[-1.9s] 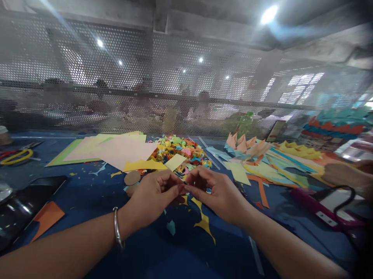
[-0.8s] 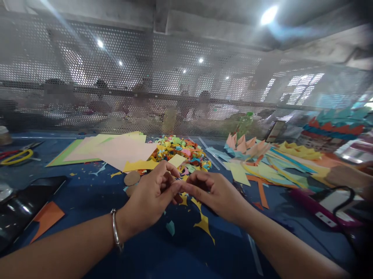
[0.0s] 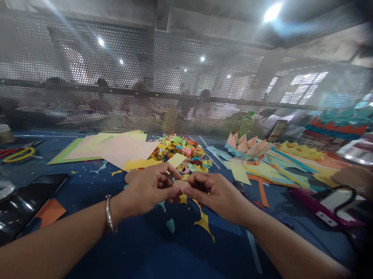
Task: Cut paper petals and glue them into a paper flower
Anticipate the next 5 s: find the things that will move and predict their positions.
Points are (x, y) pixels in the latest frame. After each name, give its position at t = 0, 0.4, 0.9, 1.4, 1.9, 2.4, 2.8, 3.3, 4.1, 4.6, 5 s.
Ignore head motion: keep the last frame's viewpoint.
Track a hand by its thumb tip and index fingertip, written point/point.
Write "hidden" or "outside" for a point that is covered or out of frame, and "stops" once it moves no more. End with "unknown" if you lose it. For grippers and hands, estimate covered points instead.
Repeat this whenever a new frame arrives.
small pink paper petal: (181, 185) (181, 186) (176, 203) (174, 178) (178, 181) (180, 185) (181, 186) (180, 187) (181, 184) (181, 183) (179, 186)
left hand: (185, 190)/(180, 181) (185, 191)/(180, 186) (184, 196)/(183, 199) (178, 177)/(170, 178) (185, 183)/(183, 187) (187, 189)/(187, 193) (187, 190)/(187, 195) (186, 193)/(181, 205) (188, 187)/(186, 196) (186, 183)/(184, 191) (188, 189)/(183, 196)
right hand: (184, 189)/(189, 197) (185, 188)/(191, 196) (183, 198)/(190, 204) (184, 191)/(179, 189) (186, 187)/(182, 187) (185, 186)/(185, 188) (186, 186)/(186, 187) (184, 184)/(187, 183) (184, 183)/(184, 186) (183, 181)/(184, 184) (182, 183)/(183, 187)

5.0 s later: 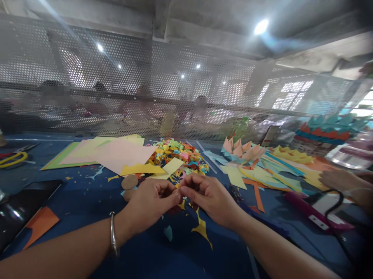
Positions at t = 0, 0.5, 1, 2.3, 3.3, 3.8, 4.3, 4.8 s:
left hand: (186, 195)/(182, 203) (181, 201)/(175, 213) (187, 198)/(181, 207) (188, 202)/(179, 207) (181, 191)/(181, 205) (188, 198)/(179, 206) (188, 201)/(177, 209) (187, 201)/(175, 209)

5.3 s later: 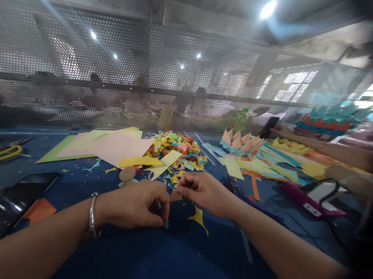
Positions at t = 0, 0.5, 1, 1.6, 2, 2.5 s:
small pink paper petal: (175, 195) (176, 187) hidden hidden hidden hidden
small light blue paper petal: (166, 224) (170, 201) (174, 182) (175, 178) (176, 178) (175, 175)
left hand: (162, 224)/(166, 221) (175, 197)/(174, 197) (172, 183)/(172, 184) (171, 174)/(170, 169) (173, 175)/(171, 176) (171, 174)/(171, 175)
right hand: (180, 190)/(182, 195) (179, 184)/(179, 188) (178, 184)/(179, 184) (181, 183)/(184, 184) (182, 183)/(185, 186) (183, 181)/(184, 183)

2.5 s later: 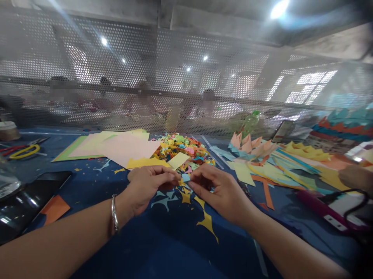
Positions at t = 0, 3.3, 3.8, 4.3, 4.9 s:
small light blue paper petal: (185, 177) (188, 192) stops
black smartphone: (32, 201) hidden hidden (78, 213) (84, 217)
right hand: (192, 184)/(193, 187) (192, 196)/(191, 195) stops

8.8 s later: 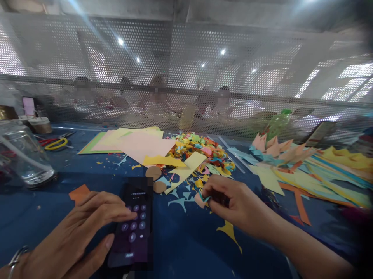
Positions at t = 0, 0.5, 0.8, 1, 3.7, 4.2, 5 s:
black smartphone: (133, 221) (133, 221) (133, 221) (133, 221) hidden hidden (49, 177)
left hand: (108, 233)/(129, 214) (102, 242)/(127, 227) (101, 225)/(113, 209) (110, 215)/(116, 199) unknown

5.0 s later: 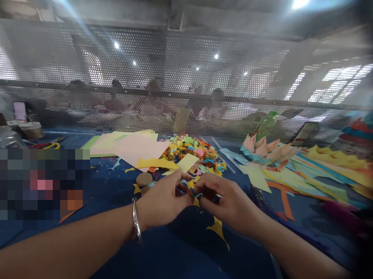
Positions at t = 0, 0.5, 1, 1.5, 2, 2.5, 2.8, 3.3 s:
small light blue paper petal: (192, 195) (190, 192) (187, 192) (188, 185) (186, 188) (189, 186) (186, 187) (196, 195)
left hand: (196, 198)/(194, 181) (191, 186)/(189, 184) (192, 186)/(183, 177) (189, 183)/(181, 177) (188, 183)/(181, 181) (195, 189)/(180, 177) (190, 192)/(182, 179) (193, 192)/(199, 190)
right hand: (205, 198)/(197, 198) (201, 194)/(192, 197) (198, 196)/(191, 196) (196, 192)/(194, 196) (196, 187)/(197, 189) (195, 188)/(198, 193) (194, 190)/(196, 196) (200, 182)/(203, 191)

